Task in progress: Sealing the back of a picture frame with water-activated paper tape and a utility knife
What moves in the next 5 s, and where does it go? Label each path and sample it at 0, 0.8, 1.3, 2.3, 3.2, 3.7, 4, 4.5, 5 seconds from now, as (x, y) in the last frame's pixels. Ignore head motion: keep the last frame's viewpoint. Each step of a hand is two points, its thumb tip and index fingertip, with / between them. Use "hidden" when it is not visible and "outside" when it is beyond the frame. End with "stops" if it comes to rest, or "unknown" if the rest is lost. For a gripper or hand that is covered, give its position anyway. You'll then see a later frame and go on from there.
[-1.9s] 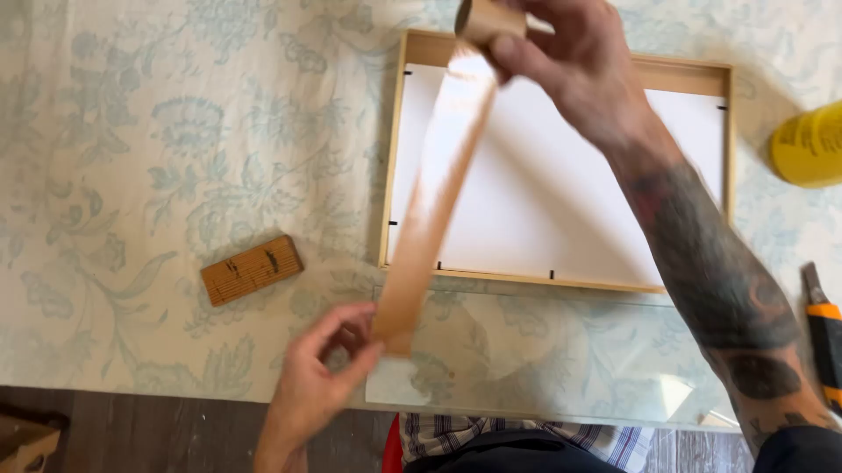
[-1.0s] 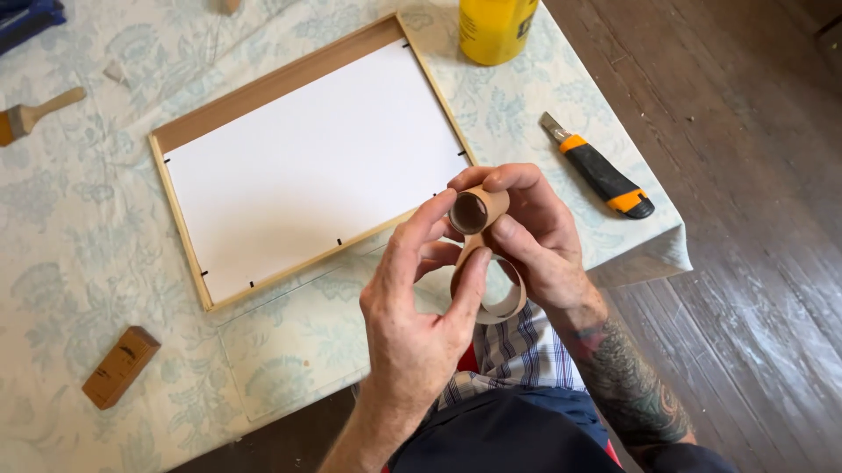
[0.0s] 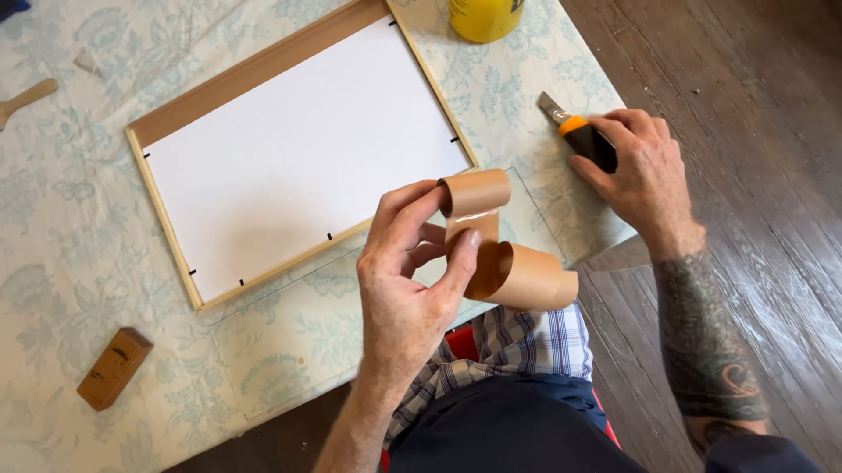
curled strip of brown paper tape: (489, 252) (429, 145) (433, 141) (466, 288) (466, 272) (508, 248) (566, 188) (577, 151) (604, 157)
orange and black utility knife: (589, 139) (469, 274) (435, 261) (580, 150) (550, 198) (537, 172) (608, 150) (625, 242) (618, 248)
left hand: (469, 235)/(451, 191) (407, 187)/(351, 156) (416, 188)/(351, 156) (441, 266)/(442, 220) (461, 276)/(458, 269) (494, 243)/(474, 192) (558, 198)/(548, 142) (578, 178)/(559, 144) (583, 169)/(580, 167)
right hand: (575, 161)/(591, 116) (463, 285)/(469, 193) (438, 282)/(430, 181) (501, 237)/(555, 154) (492, 243)/(510, 191) (499, 234)/(519, 172) (583, 179)/(619, 145) (634, 255)/(643, 202) (634, 269)/(647, 204)

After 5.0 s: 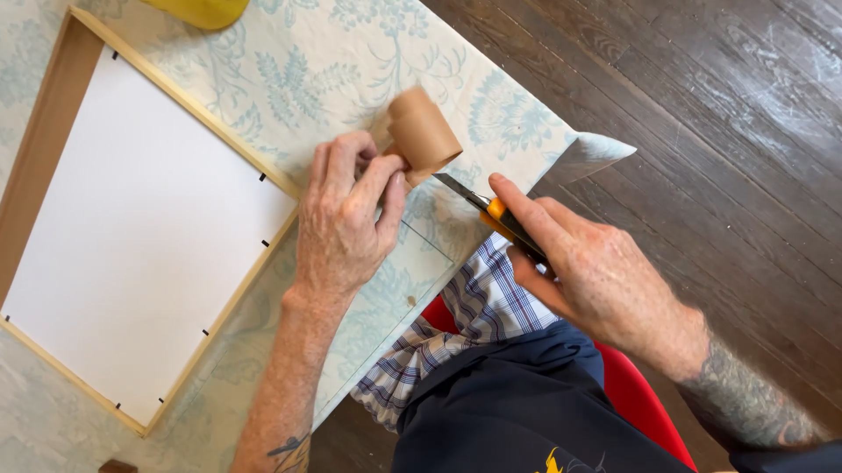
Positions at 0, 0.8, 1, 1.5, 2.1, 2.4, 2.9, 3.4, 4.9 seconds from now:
curled strip of brown paper tape: (418, 139) (421, 147) (422, 148) (432, 147) (428, 154) (427, 151) (423, 149) (416, 135) (405, 154)
orange and black utility knife: (507, 221) (500, 225) (488, 226) (486, 231) (490, 234) (484, 231) (541, 229) (450, 83) (482, 41)
left hand: (398, 170)/(393, 168) (418, 203)/(414, 174) (419, 203)/(411, 180) (420, 198)/(419, 186) (423, 201)/(414, 191) (421, 201)/(413, 189) (420, 202)/(407, 192) (410, 210)/(399, 202) (334, 247)/(349, 229)
right hand: (517, 261)/(501, 176) (526, 265)/(498, 206) (516, 265)/(485, 210) (515, 264)/(481, 215) (517, 267)/(487, 216) (512, 262)/(477, 214) (534, 270)/(530, 189) (438, 144)/(451, 67) (475, 94)/(500, 36)

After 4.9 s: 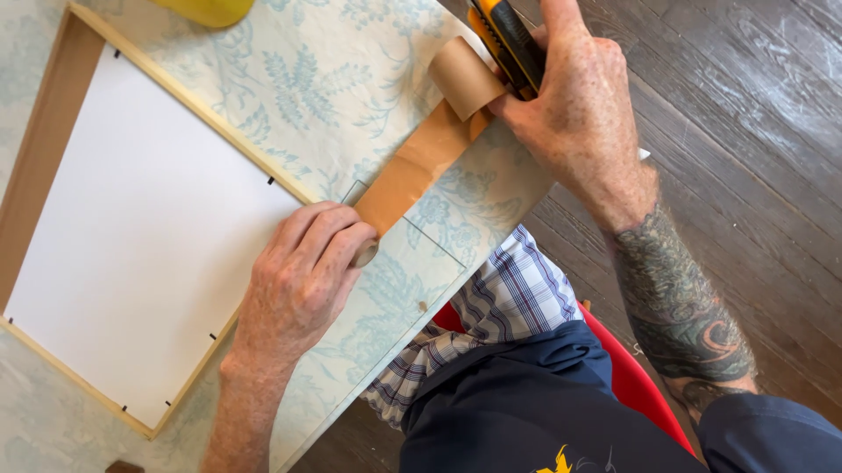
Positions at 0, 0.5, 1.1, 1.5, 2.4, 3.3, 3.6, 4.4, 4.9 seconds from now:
curled strip of brown paper tape: (424, 155) (431, 157) (470, 111) (494, 110) (512, 111) (513, 112) (527, 116) stops
orange and black utility knife: (507, 37) (532, 33) (586, 219) (540, 239) (517, 236) (512, 236) (513, 241) stops
left hand: (348, 250)/(366, 233) (372, 249)/(374, 241) (417, 222)/(441, 193) (424, 207)/(462, 182) (451, 208)/(461, 199) (459, 212)/(457, 209) (460, 218)/(444, 232) (452, 221)/(435, 240) (464, 217)/(433, 244)
right hand: (497, 93)/(527, 32) (502, 83)/(536, 12) (598, 258)/(585, 176) (555, 262)/(542, 198) (541, 263)/(521, 211) (539, 266)/(519, 210) (557, 272)/(525, 219) (543, 282)/(520, 223) (541, 281)/(519, 220)

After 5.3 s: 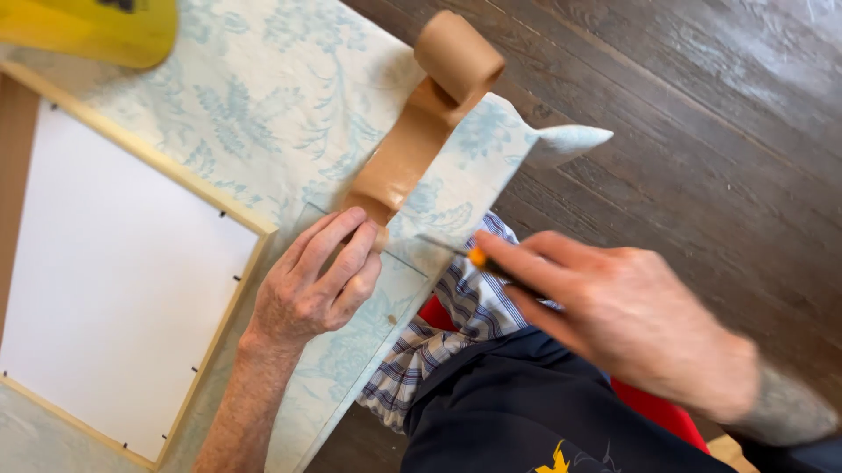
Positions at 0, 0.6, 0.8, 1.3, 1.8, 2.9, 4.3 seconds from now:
curled strip of brown paper tape: (421, 124) (208, 248) (159, 304) outside outside outside outside
orange and black utility knife: (492, 264) (440, 181) (398, 177) (417, 167) stops
left hand: (376, 239)/(372, 257) (187, 319)/(134, 331) (158, 365)/(74, 403) outside outside outside outside
right hand: (514, 301)/(479, 232) (430, 231)/(394, 171) (383, 228)/(352, 169) (228, 466)/(212, 458) outside (315, 436)/(340, 435) (321, 263)/(336, 294)

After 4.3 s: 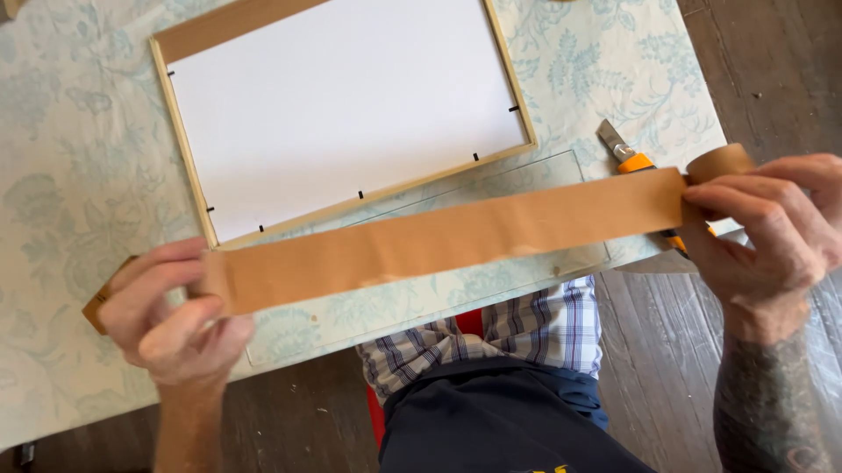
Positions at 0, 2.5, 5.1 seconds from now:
curled strip of brown paper tape: (460, 236) (264, 216) (106, 203)
left hand: (214, 279)/(205, 310) (247, 393)/(235, 361) outside
right hand: (690, 170)/(698, 193) (252, 58)/(259, 44) unknown

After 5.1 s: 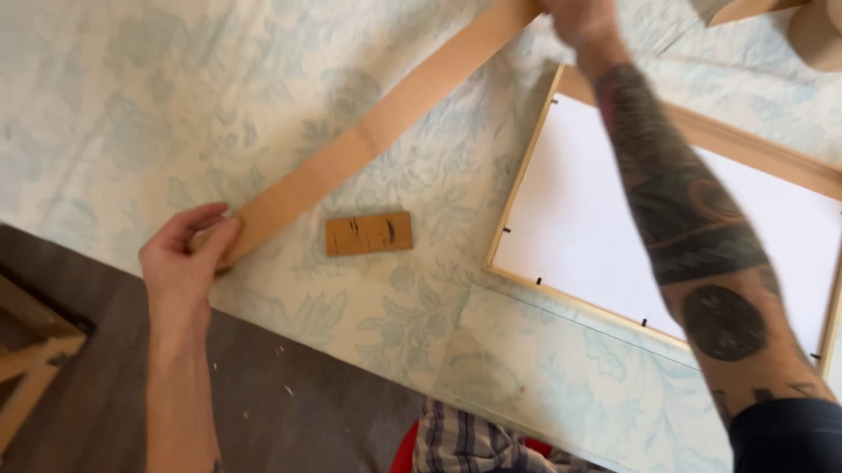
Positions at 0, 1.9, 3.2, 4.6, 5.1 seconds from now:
curled strip of brown paper tape: (375, 131) (258, 85) stops
large roll of brown paper tape: (818, 37) outside outside (785, 330) (781, 342)
left hand: (232, 221)/(225, 214) (418, 253)/(400, 197) outside (519, 260)/(534, 249) (522, 289)/(526, 257)

